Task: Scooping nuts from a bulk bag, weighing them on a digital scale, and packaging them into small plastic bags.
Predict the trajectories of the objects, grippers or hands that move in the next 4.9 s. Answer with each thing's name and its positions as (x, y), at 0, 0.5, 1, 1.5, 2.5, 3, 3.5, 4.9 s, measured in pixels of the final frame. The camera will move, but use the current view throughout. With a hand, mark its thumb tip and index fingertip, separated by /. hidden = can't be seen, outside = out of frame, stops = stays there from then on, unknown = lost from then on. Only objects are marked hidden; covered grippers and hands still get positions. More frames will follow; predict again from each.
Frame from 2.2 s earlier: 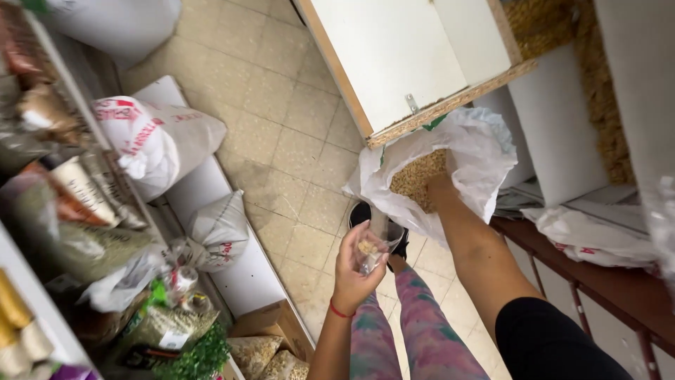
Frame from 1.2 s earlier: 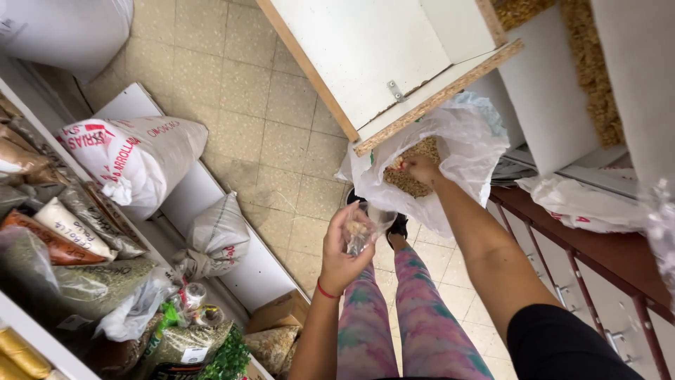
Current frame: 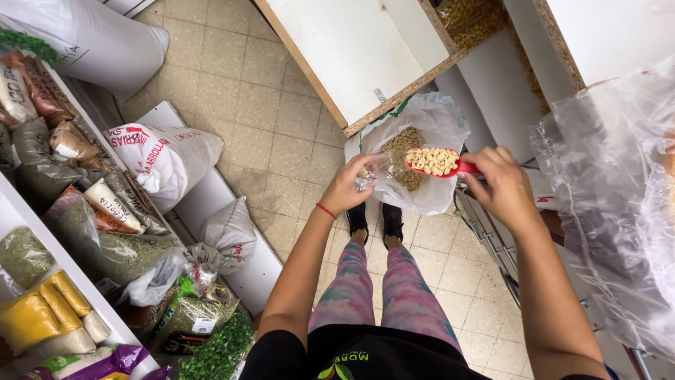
red plastic scoop: (439, 163) (403, 177) (411, 170) (381, 174) (395, 174) (401, 169) (412, 176) (405, 157)
small clear plastic bag of nuts: (373, 171) (385, 180) (392, 178) (384, 166) (375, 168) (345, 167) (338, 175) (338, 163)
left hand: (374, 185)/(382, 156) (378, 198)/(393, 166) (402, 191)/(397, 155) (374, 160)/(381, 151) (358, 155)/(372, 156) (339, 172)/(340, 157) (327, 177)/(335, 168) (326, 161)/(335, 152)
right hand: (461, 176)/(461, 163) (428, 184)/(424, 173) (409, 168)/(401, 160) (383, 183)/(374, 175) (402, 192)/(396, 180) (406, 174)/(407, 173) (420, 183)/(422, 179) (413, 167)/(414, 157)

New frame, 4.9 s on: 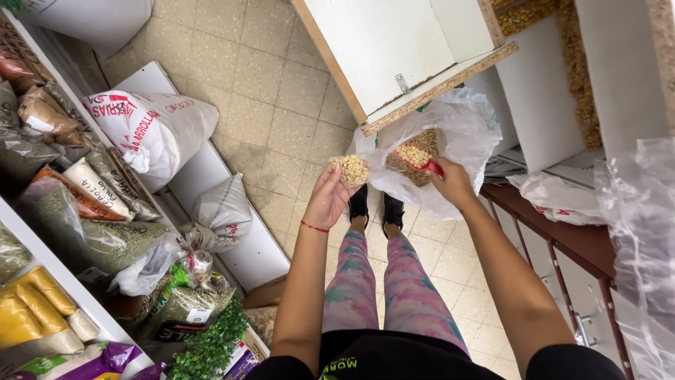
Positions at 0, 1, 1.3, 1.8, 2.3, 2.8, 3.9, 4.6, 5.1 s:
red plastic scoop: (420, 160) hidden hidden (404, 180) (404, 180) (403, 180) (417, 163) (464, 206) (459, 236)
small clear plastic bag of nuts: (351, 170) (351, 186) (349, 186) (355, 176) (349, 181) (359, 181) (361, 184) (369, 182) (378, 204)
left hand: (339, 168)/(348, 157) (337, 182)/(347, 174) (335, 185)/(344, 176) (341, 175)/(350, 169) (336, 178)/(345, 169) (346, 178)/(356, 171) (347, 181)/(357, 172) (359, 171)/(369, 168) (367, 191)/(379, 186)
right hand: (428, 173)/(430, 161) (419, 174)/(419, 174) (392, 181)/(395, 179) (412, 184)/(415, 185) (392, 168)/(394, 168) (404, 185)/(412, 182) (423, 177)/(428, 168) (478, 226)/(484, 215) (490, 257)/(490, 244)

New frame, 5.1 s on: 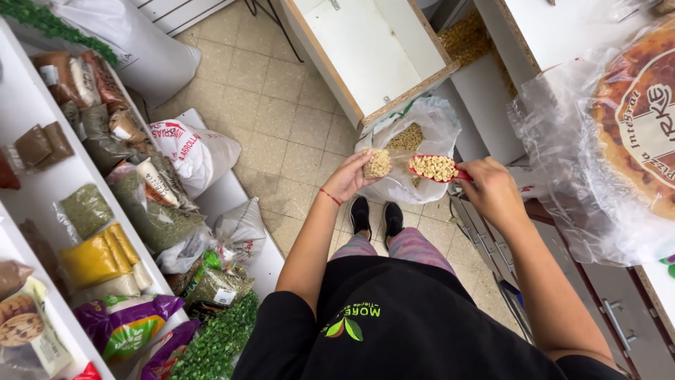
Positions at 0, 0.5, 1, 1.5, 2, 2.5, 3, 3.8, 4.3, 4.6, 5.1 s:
red plastic scoop: (438, 169) (430, 171) (452, 169) (455, 169) (450, 170) (435, 172) (475, 164) outside outside outside outside
small clear plastic bag of nuts: (379, 164) (389, 170) (391, 158) (395, 166) (394, 168) (397, 162) (426, 156) (609, 315) outside outside outside
left hand: (371, 151)/(379, 152) (386, 156)/(394, 158) (383, 143)/(390, 146) (393, 151)/(400, 157) (392, 153)/(399, 158) (401, 160)/(405, 150) (408, 139)/(424, 140) (591, 351)/(641, 311) outside outside outside
right hand: (461, 180)/(459, 170) (448, 182)/(449, 168) (475, 186)/(477, 173) (477, 184)/(479, 170) (470, 186)/(471, 172) (459, 177)/(467, 155) (485, 153)/(470, 140) outside outside outside outside

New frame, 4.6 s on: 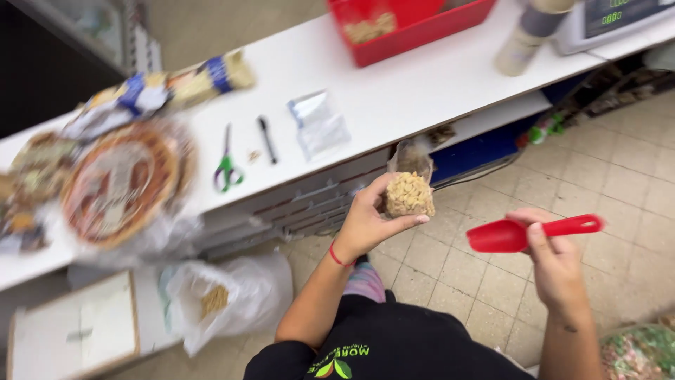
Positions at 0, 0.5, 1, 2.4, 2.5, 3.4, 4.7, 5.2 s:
red plastic scoop: (519, 234) (580, 143) (648, 59) outside outside outside (226, 299) (245, 299)
small clear plastic bag of nuts: (409, 191) (546, 96) outside outside outside outside hidden hidden
left hand: (426, 221)/(416, 182) (565, 112)/(560, 87) outside outside outside outside (256, 363)/(258, 361) (196, 372)/(201, 372)
right hand: (536, 223)/(511, 217) (587, 135)/(578, 135) (663, 50)/(657, 49) outside outside outside (245, 286)/(242, 287) (247, 303)/(251, 293)

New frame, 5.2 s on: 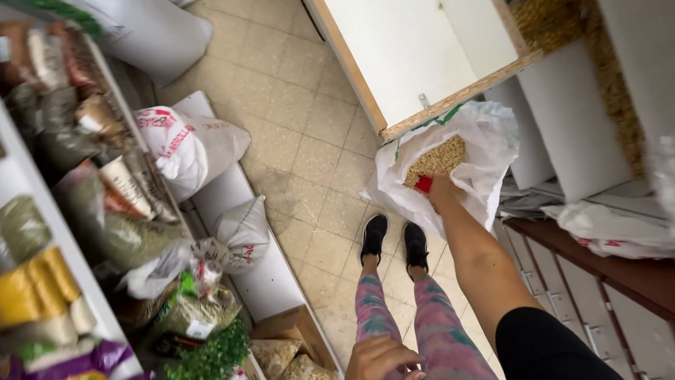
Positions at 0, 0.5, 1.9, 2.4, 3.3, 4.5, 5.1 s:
red plastic scoop: (424, 184) (423, 194) outside outside outside hidden outside
left hand: (428, 369)/(422, 361) (394, 312)/(391, 309) outside outside outside outside outside
right hand: (422, 191)/(432, 188) (426, 195)/(427, 189) outside outside outside unknown

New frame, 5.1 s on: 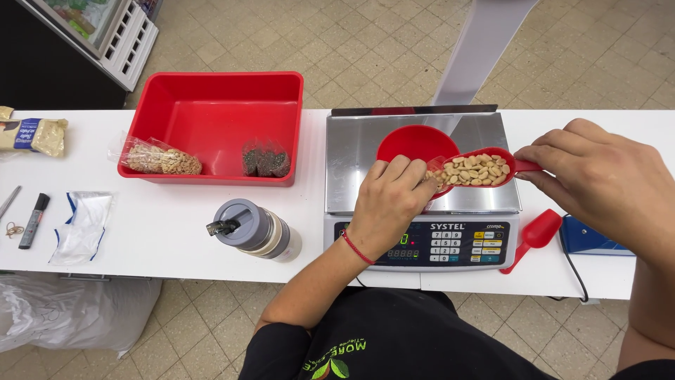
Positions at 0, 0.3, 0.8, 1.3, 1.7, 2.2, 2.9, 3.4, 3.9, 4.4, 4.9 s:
red plastic scoop: (481, 169) (475, 172) (495, 177) (538, 205) (531, 211) (475, 201) (472, 189) (480, 177) (476, 178) stops
small clear plastic bag of nuts: (435, 179) (432, 181) (429, 187) (421, 194) (421, 194) (421, 194) (424, 187) (431, 183) stops
left hand: (432, 182)/(427, 182) (430, 183)/(427, 181) (422, 196)/(424, 192) (362, 261)/(353, 246) (374, 251)/(366, 235) (412, 212)/(407, 158) (414, 181)/(414, 183) (427, 195)/(442, 149) (424, 179)/(442, 137) (430, 176)/(431, 128) (433, 178)/(431, 128)
right hand: (527, 169)/(525, 157) (520, 170)/(527, 161) (531, 193)/(536, 176) (564, 229)/(579, 204) (559, 231)/(571, 210) (503, 217)/(514, 198) (504, 198)/(514, 184) (513, 184)/(516, 171) (509, 191)/(510, 175) (503, 192)/(506, 176) (501, 195)/(504, 177)

